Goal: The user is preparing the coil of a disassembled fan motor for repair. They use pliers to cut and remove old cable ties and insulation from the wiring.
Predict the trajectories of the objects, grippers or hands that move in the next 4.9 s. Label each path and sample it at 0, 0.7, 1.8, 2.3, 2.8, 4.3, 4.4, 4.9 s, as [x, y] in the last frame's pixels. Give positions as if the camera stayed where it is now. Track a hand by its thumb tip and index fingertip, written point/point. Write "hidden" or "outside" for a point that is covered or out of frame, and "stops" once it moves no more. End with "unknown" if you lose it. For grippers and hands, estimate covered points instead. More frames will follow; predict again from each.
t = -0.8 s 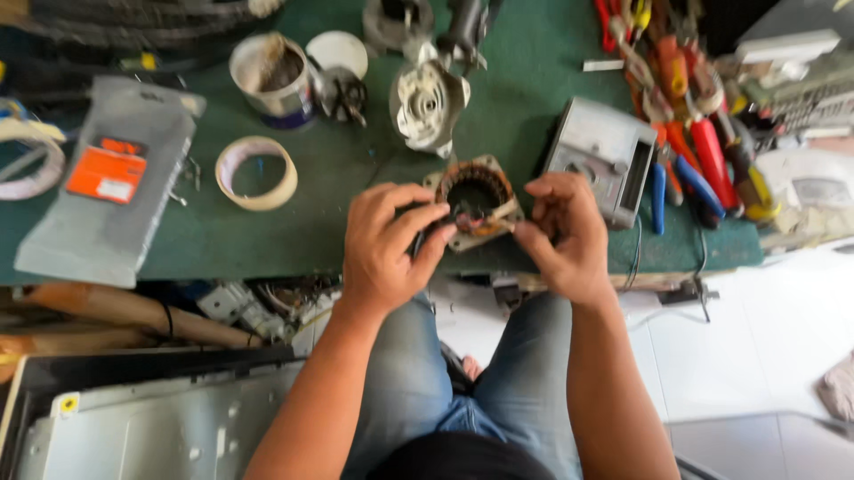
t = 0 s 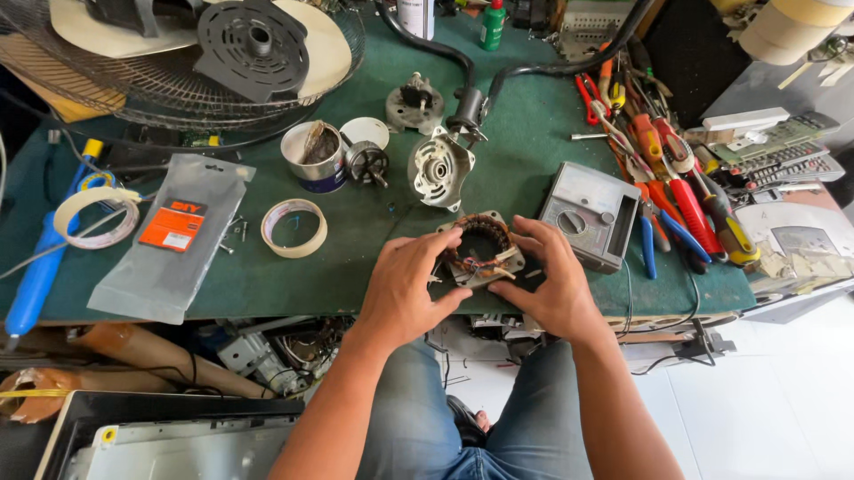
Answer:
left hand: [462, 288]/[460, 229] [463, 264]/[458, 253] [469, 266]/[471, 240] [460, 260]/[469, 254] [471, 266]/[474, 249] [464, 258]/[464, 251] [463, 256]/[465, 249] [471, 265]/[453, 268]
right hand: [491, 285]/[517, 220] [507, 267]/[517, 245] [518, 244]/[510, 237] [517, 242]/[511, 234] [511, 236]/[514, 229] [494, 278]/[499, 267] [495, 276]/[496, 269] [490, 285]/[491, 277]

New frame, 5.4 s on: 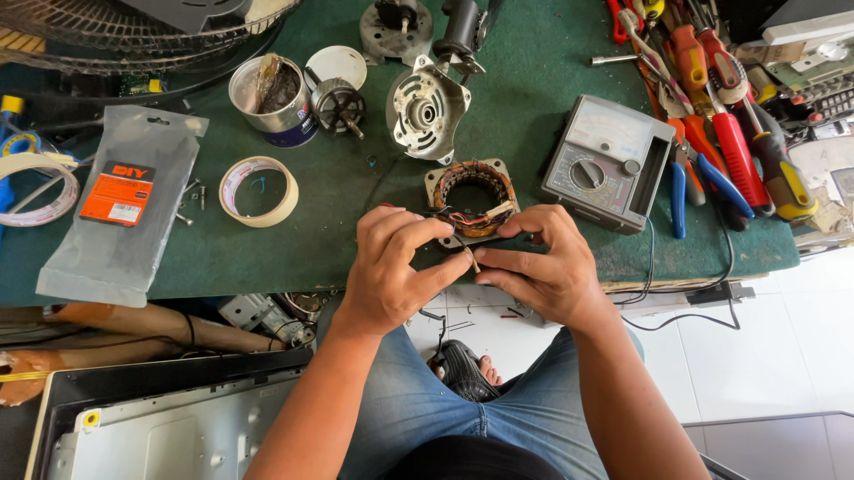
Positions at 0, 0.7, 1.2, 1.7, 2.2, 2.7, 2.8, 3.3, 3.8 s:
copper-wound motor stator with lead wires: [471, 200] [470, 200] [468, 199] [469, 200] [469, 203] [479, 201] [479, 199] [483, 206] [499, 204]
left hand: [464, 246]/[474, 254] [460, 246]/[472, 258] [458, 245]/[468, 256] [456, 245]/[468, 257] [454, 248]/[472, 256] [469, 250]/[473, 219] [467, 247]/[472, 216] [449, 202]/[454, 187] [508, 211]/[515, 185]
right hand: [480, 268]/[478, 255] [483, 244]/[480, 231] [486, 238]/[486, 238] [492, 254]/[498, 252] [515, 225]/[518, 222] [524, 211]/[523, 198] [521, 209]/[519, 198] [522, 207]/[519, 197] [528, 209]/[526, 198]

